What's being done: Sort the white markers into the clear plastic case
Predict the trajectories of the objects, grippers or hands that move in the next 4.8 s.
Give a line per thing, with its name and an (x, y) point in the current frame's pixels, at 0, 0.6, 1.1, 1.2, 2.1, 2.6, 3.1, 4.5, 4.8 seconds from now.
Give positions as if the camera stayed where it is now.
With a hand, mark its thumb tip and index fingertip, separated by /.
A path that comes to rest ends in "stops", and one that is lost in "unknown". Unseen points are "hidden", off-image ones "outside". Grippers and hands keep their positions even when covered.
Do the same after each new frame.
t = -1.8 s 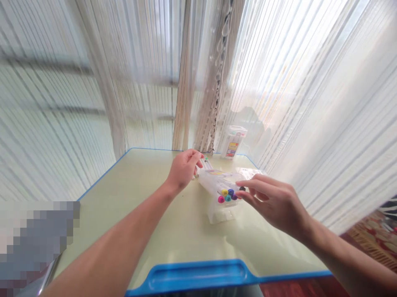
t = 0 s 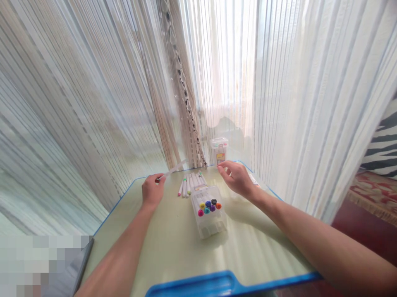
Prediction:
white marker with turquoise caps: (172, 171) (200, 172) (205, 169) (207, 169) (188, 174) (201, 177) stops
left hand: (164, 177)/(165, 176) (188, 178)/(189, 175) (194, 181)/(195, 176) (196, 182)/(197, 177) (186, 174)/(187, 173) (194, 178)/(192, 178) (195, 179)/(193, 177) (193, 177)/(194, 176) (191, 176)/(194, 176)
right hand: (219, 168)/(217, 171) (215, 166)/(215, 168) (215, 165)/(214, 163) (212, 167)/(211, 164) (194, 175)/(194, 175) (211, 177)/(210, 175) (212, 175)/(212, 173) (214, 174)/(213, 172) (215, 171)/(214, 172)

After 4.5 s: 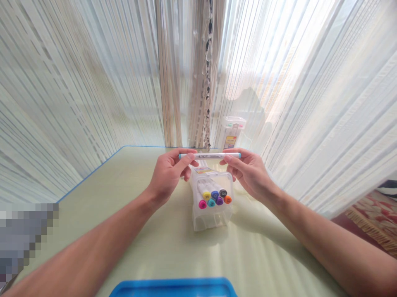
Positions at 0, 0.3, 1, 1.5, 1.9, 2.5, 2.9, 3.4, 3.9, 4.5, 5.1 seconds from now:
left hand: (197, 155)/(197, 155) (194, 153)/(197, 155) (189, 149)/(193, 153) (184, 147)/(191, 148) (197, 154)/(193, 153) (198, 154)/(195, 155) (192, 146)/(193, 149) (202, 161)/(193, 158) (200, 157)/(195, 156) (189, 149)/(193, 151) (196, 153)/(193, 154)
right hand: (225, 157)/(222, 155) (227, 153)/(223, 155) (231, 149)/(226, 152) (235, 146)/(225, 149) (227, 155)/(226, 153) (229, 151)/(227, 154) (236, 145)/(227, 148) (225, 156)/(226, 156) (227, 154)/(225, 154) (234, 152)/(226, 151) (231, 152)/(228, 152)

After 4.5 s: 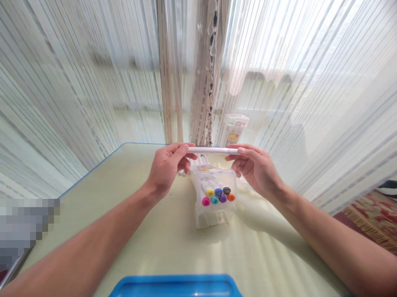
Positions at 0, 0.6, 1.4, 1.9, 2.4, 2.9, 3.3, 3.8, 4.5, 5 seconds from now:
left hand: (191, 146)/(195, 148) (199, 150)/(196, 152) (196, 146)/(196, 151) (205, 160)/(199, 158) (198, 150)/(196, 151) (193, 145)/(195, 148) (205, 157)/(198, 155) (201, 151)/(196, 152) (193, 147)/(195, 148) (198, 150)/(195, 151)
right hand: (237, 150)/(229, 149) (234, 149)/(230, 150) (236, 145)/(229, 149) (229, 155)/(230, 153) (234, 147)/(228, 148) (237, 145)/(231, 147) (230, 152)/(231, 151) (233, 148)/(230, 150) (238, 144)/(231, 147) (231, 151)/(231, 150)

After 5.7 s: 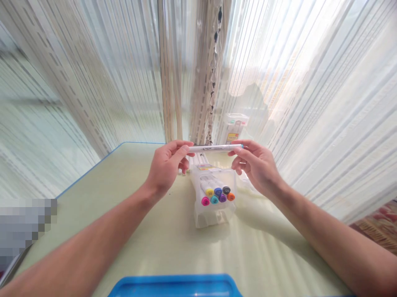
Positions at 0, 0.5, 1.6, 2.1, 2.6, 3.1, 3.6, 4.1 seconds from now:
white marker with turquoise caps: (215, 148) (214, 148) (208, 154) (207, 151) (212, 150) (216, 152) (216, 156) (214, 151)
left hand: (191, 147)/(194, 148) (189, 146)/(192, 146) (202, 152)/(197, 147) (197, 148)/(192, 147) (203, 155)/(196, 151) (199, 156)/(196, 155) (201, 159)/(195, 159) (198, 153)/(192, 151)
right hand: (234, 149)/(232, 145) (232, 150)/(232, 145) (220, 164)/(220, 161) (223, 159)/(221, 157) (229, 153)/(227, 150) (230, 153)/(231, 149) (226, 160)/(228, 153) (228, 154)/(228, 151)

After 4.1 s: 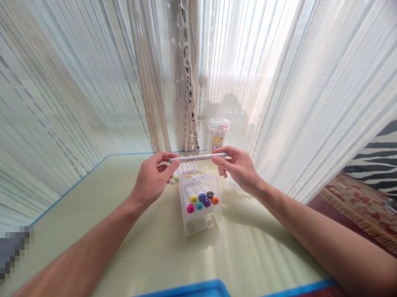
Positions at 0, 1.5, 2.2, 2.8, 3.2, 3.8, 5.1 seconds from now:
left hand: (182, 162)/(178, 160) (187, 167)/(180, 163) (183, 164)/(179, 161) (184, 165)/(179, 163) (183, 165)/(179, 163) (183, 165)/(179, 163) (187, 169)/(178, 164)
right hand: (211, 160)/(212, 156) (209, 165)/(210, 158) (212, 160)/(214, 159) (212, 162)/(213, 160) (211, 161)/(213, 160) (212, 161)/(214, 160) (208, 168)/(210, 161)

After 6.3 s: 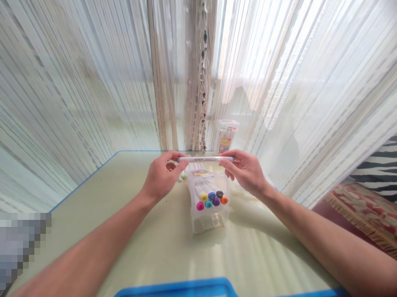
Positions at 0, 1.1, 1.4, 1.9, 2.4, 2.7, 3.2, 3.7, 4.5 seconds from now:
white marker with turquoise caps: (205, 159) (205, 158) (206, 157) (207, 157) (274, 157) (261, 195) (212, 195) (202, 191) (200, 187)
left hand: (189, 161)/(186, 160) (193, 164)/(189, 159) (190, 155)/(192, 155) (174, 147)/(183, 150) (174, 150)/(182, 155) stops
right hand: (218, 163)/(220, 160) (220, 161)/(220, 157) (224, 157)/(221, 155) (229, 165)/(226, 159) (310, 161)/(318, 150) (297, 204)/(300, 200) (221, 206)/(221, 203) (204, 202)/(204, 193) (205, 199)/(208, 191)

